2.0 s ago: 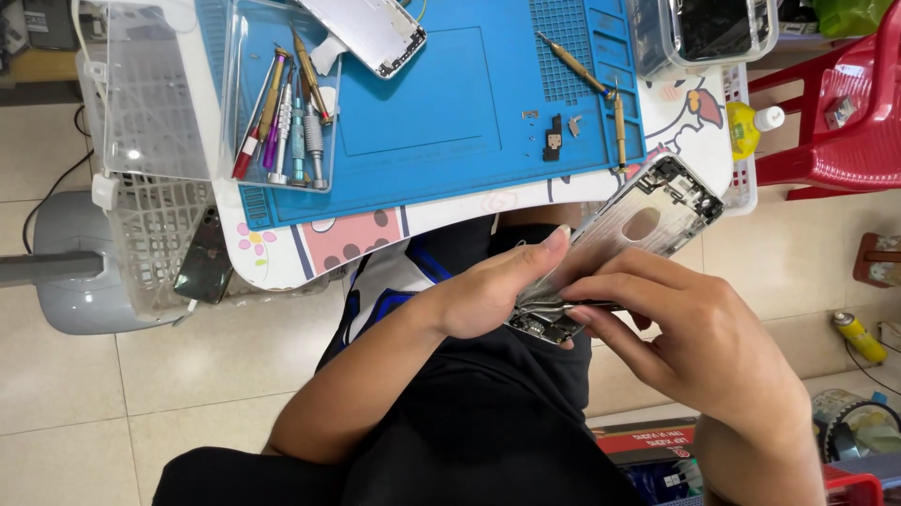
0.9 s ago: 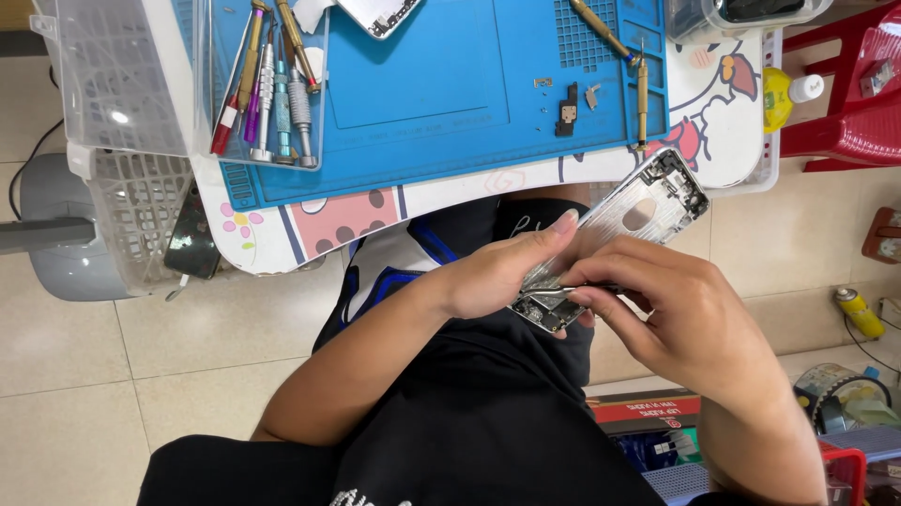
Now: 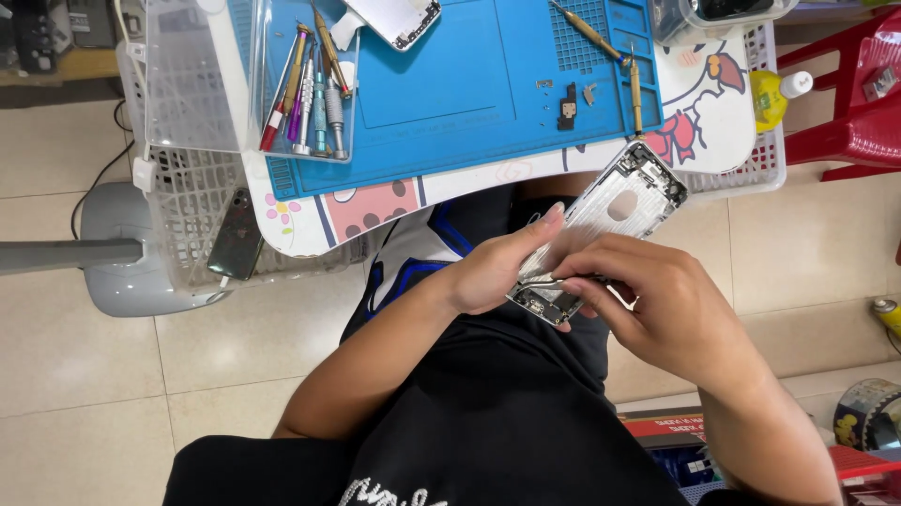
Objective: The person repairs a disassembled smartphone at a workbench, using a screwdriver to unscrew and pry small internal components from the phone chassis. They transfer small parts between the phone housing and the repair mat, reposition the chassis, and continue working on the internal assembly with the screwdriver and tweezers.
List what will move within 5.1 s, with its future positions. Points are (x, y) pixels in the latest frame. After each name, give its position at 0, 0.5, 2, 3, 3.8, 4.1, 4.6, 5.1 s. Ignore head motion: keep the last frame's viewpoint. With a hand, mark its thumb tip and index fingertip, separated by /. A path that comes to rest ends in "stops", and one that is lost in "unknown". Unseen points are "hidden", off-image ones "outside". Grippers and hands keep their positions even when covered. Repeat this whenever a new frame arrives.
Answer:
worn ribbed silver phone housing: (602, 228) (590, 252) (539, 264) (544, 259) (545, 267) (541, 272) (441, 244) (403, 214)
curved metal tweezers: (556, 282) (546, 297) (513, 272) (527, 271) (543, 282) (576, 301) (546, 293) (524, 282)
black charging port flex cable: (539, 301) (539, 301) (501, 291) (507, 289) (512, 299) (542, 315) (513, 302) (493, 289)
left hand: (548, 208)/(600, 260) (544, 227)/(593, 284) (514, 240)/(529, 291) (524, 231)/(539, 290) (525, 240)/(548, 292) (517, 258)/(544, 288) (407, 244)/(449, 259) (358, 225)/(404, 239)
right hand: (574, 285)/(565, 272) (562, 302)/(558, 288) (517, 275)/(514, 266) (532, 274)/(529, 264) (554, 285)/(550, 276) (590, 299)/(586, 292) (557, 294)/(550, 286) (531, 282)/(528, 272)

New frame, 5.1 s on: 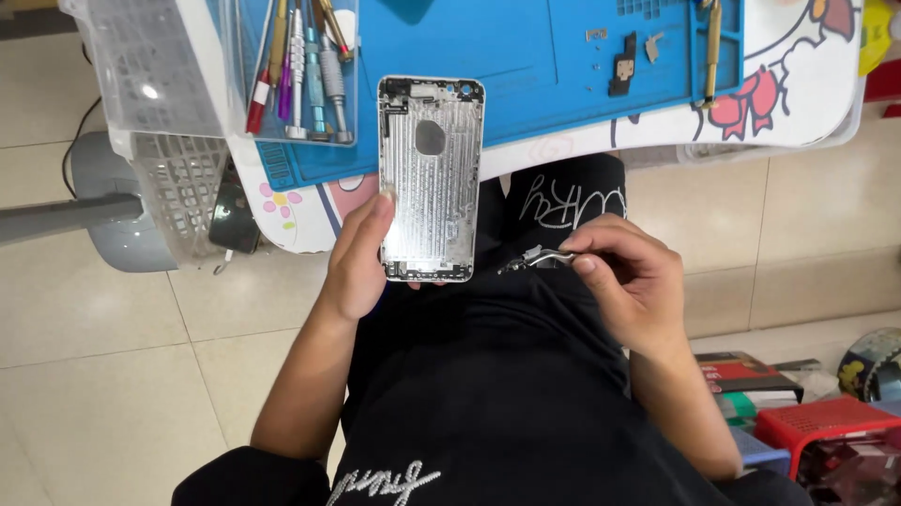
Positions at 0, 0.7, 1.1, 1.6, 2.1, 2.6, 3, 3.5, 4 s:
worn ribbed silver phone housing: (429, 180) (288, 76) (292, 67) (313, 47) (293, 54) stops
curved metal tweezers: (566, 256) (565, 280) (575, 277) (596, 259) (609, 255) (604, 250) stops
black charging port flex cable: (529, 260) (524, 288) (537, 277) (563, 259) (577, 256) (575, 254) (568, 246) (569, 245) (562, 249)
left hand: (380, 196)/(432, 208) (279, 72)/(282, 73) (267, 64)/(252, 35) (295, 94)/(258, 49) (512, 249)/(513, 231) (527, 310)/(524, 296) (552, 306)/(515, 293) (547, 276)/(526, 272) (532, 280)/(532, 269)
right hand: (574, 257)/(571, 246) (575, 277)/(574, 267) (585, 276)/(582, 265) (607, 259)/(605, 249) (619, 254)/(618, 246) (614, 249)/(614, 247) (604, 244)/(603, 239) stops

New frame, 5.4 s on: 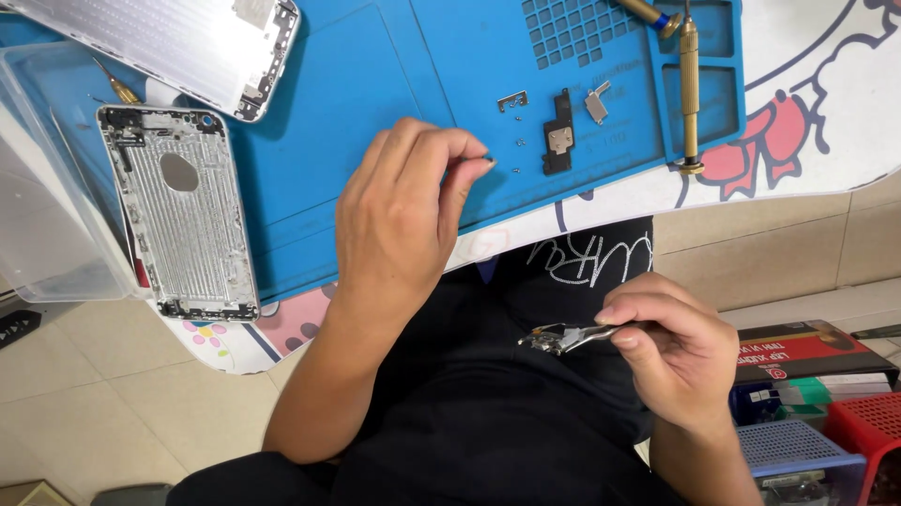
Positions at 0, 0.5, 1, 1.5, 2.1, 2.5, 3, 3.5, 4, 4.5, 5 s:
shiny silver phone housing: (190, 35) (190, 35) (190, 35) (190, 35) (190, 35) (190, 35) (190, 35) (190, 35) (190, 35) outside (145, 52)
curved metal tweezers: (602, 332) (606, 324) (611, 324) (603, 321) (635, 294) (759, 107) (727, 76) (718, 99) stops
black charging port flex cable: (552, 337) (562, 328) (573, 327) (563, 330) (524, 367) (500, 343) (505, 331) (523, 328) (536, 341) (571, 341) (562, 356)
tiny black phone component: (489, 157) (503, 139) (507, 137) (519, 139) stops
left hand: (489, 157)/(467, 152) (499, 141)/(491, 137) (503, 142)/(497, 131) (525, 303)/(530, 256) (512, 359)/(512, 350) (486, 340)/(489, 327) (487, 327)/(496, 311) (516, 349)/(509, 327) (485, 426)/(485, 351) (324, 127)/(289, 95) (255, 149)/(227, 144)
right hand: (610, 328)/(609, 311) (617, 319)/(617, 304) (622, 322)/(622, 306) (615, 327)/(614, 314) (642, 322)/(644, 299) (765, 140)/(777, 91) (720, 118)/(736, 55) (517, 352)/(519, 299) (553, 317)/(553, 308) (586, 344)/(579, 327) (562, 360)/(556, 349)

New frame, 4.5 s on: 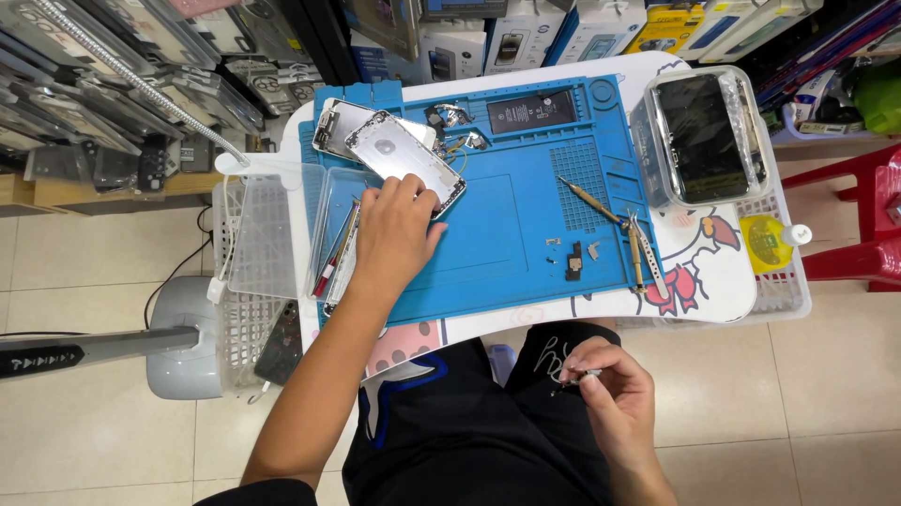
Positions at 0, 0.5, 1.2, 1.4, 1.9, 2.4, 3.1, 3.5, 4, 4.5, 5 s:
shiny silver phone housing: (405, 160) (409, 172) (537, 347) (556, 391) (505, 446) (497, 433) (497, 373) (497, 365) (494, 354) (492, 352) (497, 358)
black charging port flex cable: (577, 377) (569, 396) (559, 449) (554, 477) outside (514, 493) (530, 429) (473, 423) (477, 416) (480, 410) (500, 398)
left hand: (444, 230)/(436, 209) (429, 222)/(420, 216) (489, 418)/(489, 407) (499, 467)/(505, 454) (458, 445)/(506, 387) (449, 411)/(541, 420) (469, 362)/(531, 355) (470, 360)/(534, 356) (467, 351)/(527, 351) stops
right hand: (587, 377)/(582, 368) (569, 397)/(565, 392) (574, 441)/(564, 434) (565, 472)/(557, 462) outside/(504, 505) (520, 499)/(514, 488) (538, 431)/(526, 416) (473, 431)/(469, 414) (463, 419)/(456, 405) (456, 426)/(455, 405) (459, 429)/(462, 406)

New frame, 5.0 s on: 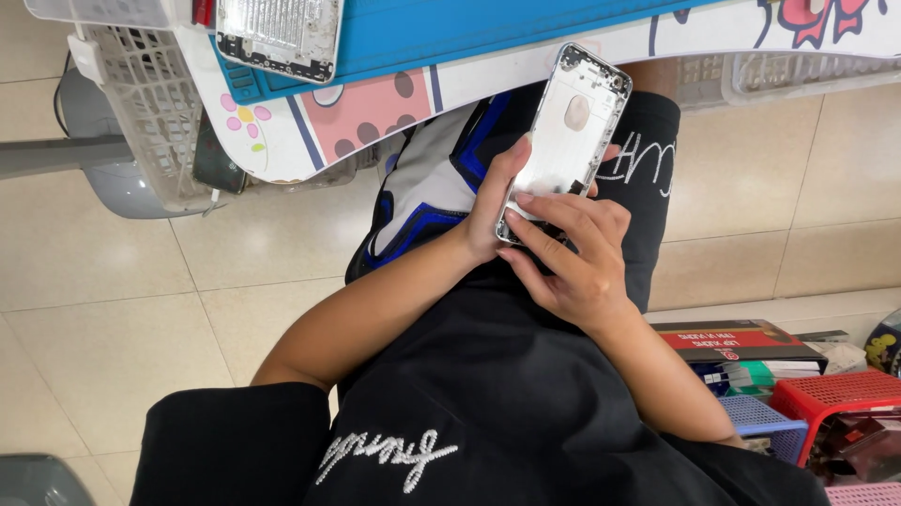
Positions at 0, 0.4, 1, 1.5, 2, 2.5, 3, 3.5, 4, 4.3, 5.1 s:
shiny silver phone housing: (565, 148) (565, 153) (569, 157) (577, 155) (571, 153) (546, 139) (533, 11) outside outside stops
black charging port flex cable: (563, 205) (554, 235) (556, 234) (559, 242) (561, 232) (558, 224) (581, 102) outside outside stops
left hand: (516, 141)/(598, 133) (521, 144)/(598, 132) (524, 145)/(599, 134) (537, 148)/(602, 147) (530, 138)/(602, 133) (486, 132)/(578, 111) (449, 139)/(549, 142) (531, 151)/(559, 162) (553, 164)/(570, 139) (576, 163)/(581, 147) (576, 161)/(577, 153)
right hand: (503, 249)/(510, 219) (508, 241)/(516, 223) (513, 257)/(522, 230) (524, 241)/(531, 226) (512, 259)/(527, 231) (510, 248)/(513, 233) (522, 161)/(523, 130) (494, 38)/outside (527, 95)/(524, 62) (595, 70)/(622, 15) outside

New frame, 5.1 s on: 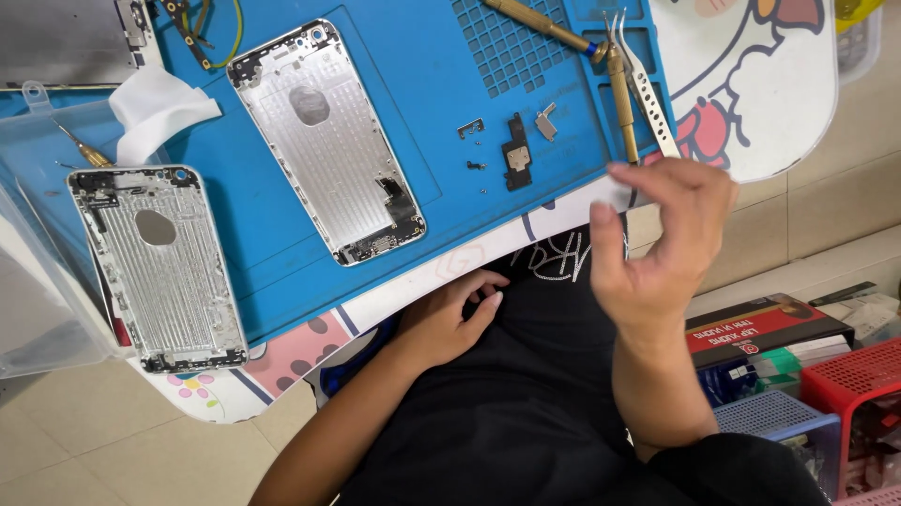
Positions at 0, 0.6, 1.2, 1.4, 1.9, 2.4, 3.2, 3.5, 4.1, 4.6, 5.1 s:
gold screwdriver with brass cap: (622, 101) (636, 103) (703, 189) (617, 304) (532, 338) (613, 269) (581, 214) (596, 235) (588, 232) (606, 295) (576, 281)
left hand: (499, 302)/(502, 284) (494, 317)/(499, 300) (489, 319)/(495, 302) (487, 315)/(501, 294) (507, 342)/(511, 334) (512, 311)/(518, 280) (514, 305)/(515, 271) (514, 306)/(517, 276) (513, 316)/(517, 290) (511, 324)/(508, 301) (519, 333)/(512, 303)
right hand: (586, 205)/(612, 176) (640, 164)/(677, 139) (768, 221)/(794, 215) (687, 304)/(710, 288) (555, 347)/(549, 326) (583, 296)/(561, 255) (545, 244)/(531, 211) (595, 255)/(562, 215) (571, 249)/(542, 218) (612, 297)/(592, 293) (580, 280)/(562, 285)

